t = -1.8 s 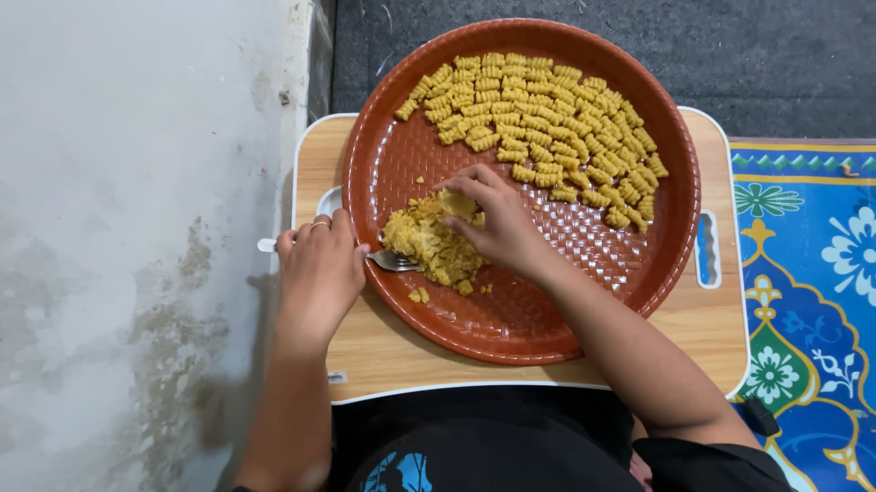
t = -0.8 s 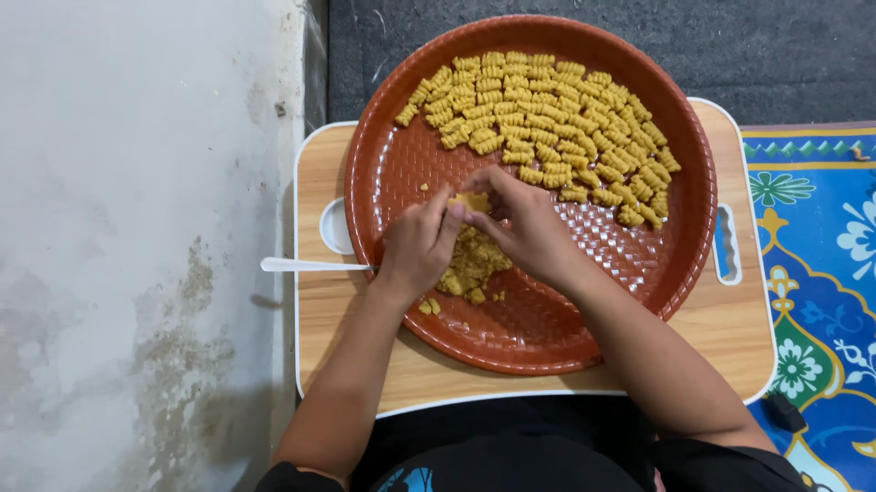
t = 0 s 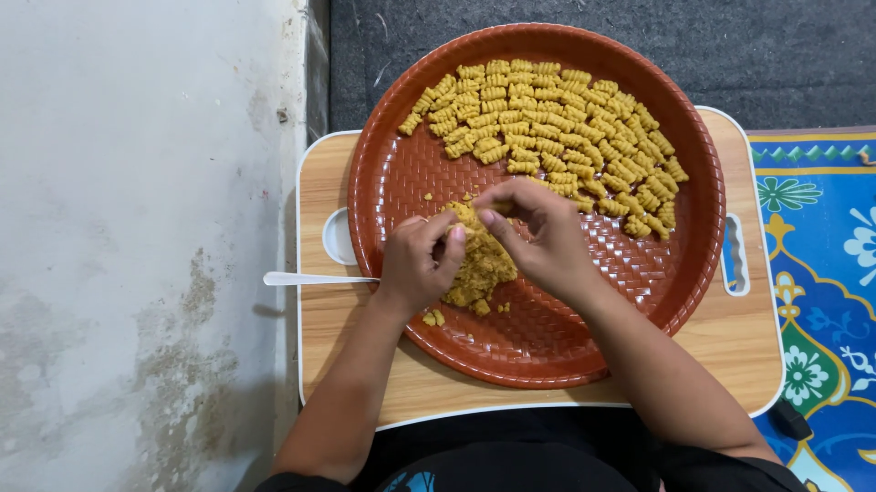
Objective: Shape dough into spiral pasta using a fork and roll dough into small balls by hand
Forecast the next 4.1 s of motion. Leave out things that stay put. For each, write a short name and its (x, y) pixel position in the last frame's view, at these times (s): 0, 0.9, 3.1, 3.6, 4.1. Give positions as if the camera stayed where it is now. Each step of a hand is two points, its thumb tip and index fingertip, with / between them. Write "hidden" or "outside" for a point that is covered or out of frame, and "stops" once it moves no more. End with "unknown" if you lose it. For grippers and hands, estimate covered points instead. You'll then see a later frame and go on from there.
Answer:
right hand: (481, 213)/(476, 208) (490, 212)/(475, 212) (508, 203)/(503, 195) (509, 206)/(501, 199) (522, 225)/(512, 235)

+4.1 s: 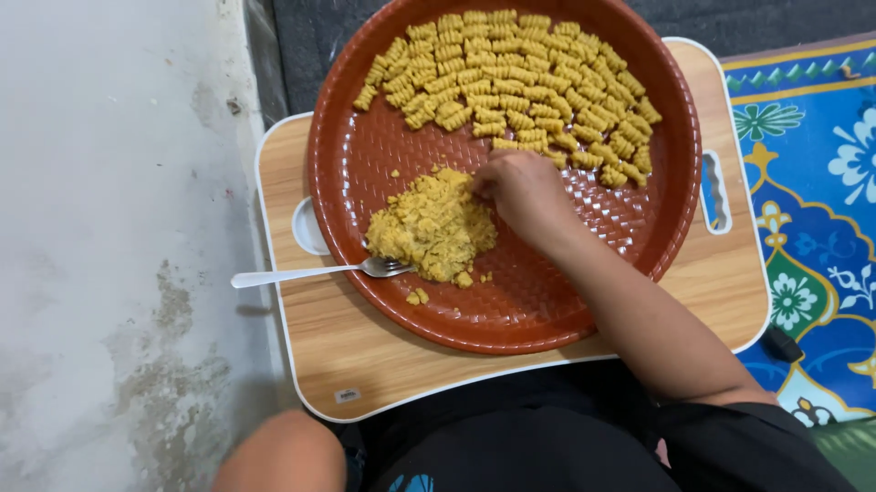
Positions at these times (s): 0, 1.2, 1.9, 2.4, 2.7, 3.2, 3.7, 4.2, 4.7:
right hand: (491, 186)/(482, 198) (423, 310)/(400, 157) (481, 278)/(481, 219) (453, 229)/(439, 211) (433, 224)/(419, 222) (462, 225)/(449, 215) (467, 195)/(451, 182) (444, 239)/(353, 180) (417, 283)/(414, 179)

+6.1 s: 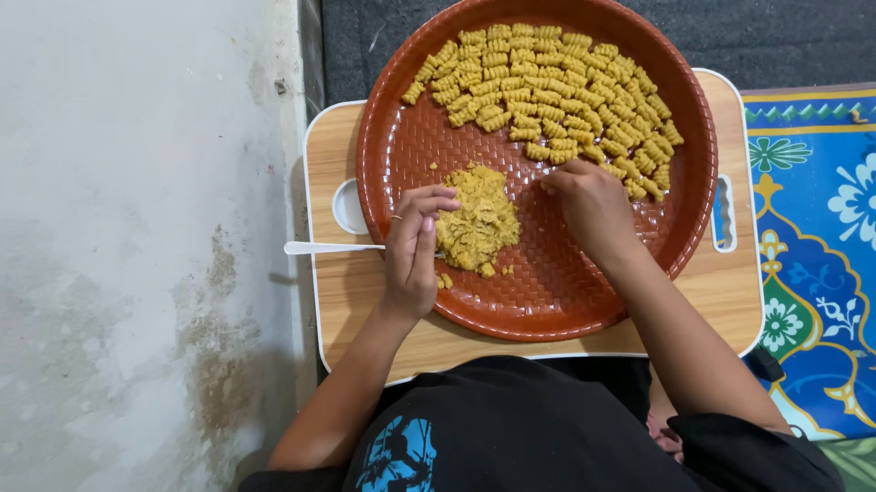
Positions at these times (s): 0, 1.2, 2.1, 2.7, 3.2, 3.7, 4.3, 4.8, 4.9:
small yellow dough ball: hidden (534, 182) hidden hidden hidden (426, 173) hidden hidden hidden
left hand: (427, 220)/(460, 211) (423, 226)/(458, 221) (410, 224)/(447, 220) (425, 225)/(463, 221) (410, 227)/(447, 217) (393, 214)/(412, 185) (430, 181)/(522, 151) (471, 198)/(540, 164) (489, 223)/(551, 179)
right hand: (551, 188)/(546, 191) (539, 195)/(540, 185) (466, 152)/(467, 164) (471, 158)/(470, 158) (451, 160)/(457, 175) (428, 189)/(430, 177) (444, 276)/(464, 216) (439, 367)/(388, 266) (443, 323)/(424, 195)

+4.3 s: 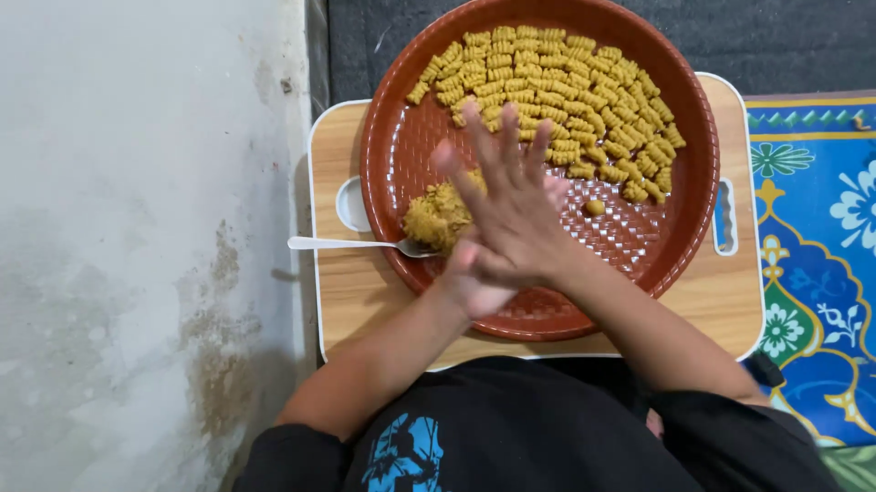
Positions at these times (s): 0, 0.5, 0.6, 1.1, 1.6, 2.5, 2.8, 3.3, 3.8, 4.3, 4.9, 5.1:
left hand: (433, 179)/(524, 152) (473, 197)/(542, 165) (490, 222)/(552, 180) (493, 195)/(540, 175) (520, 192)/(559, 177) (512, 189)/(557, 150) (428, 200)/(446, 174) (434, 222)/(453, 203) (441, 211)/(463, 189) (437, 178)/(468, 154) (449, 189)/(481, 165) (458, 190)/(486, 165)
right hand: (445, 275)/(466, 216) (439, 365)/(390, 263) (443, 320)/(427, 194) (452, 352)/(412, 247) (445, 373)/(406, 262) (620, 257)/(635, 171) (489, 287)/(488, 271) (469, 269)/(464, 264) (502, 238)/(489, 223) (496, 224)/(487, 212) (460, 266)/(455, 256) (455, 262)/(454, 255)

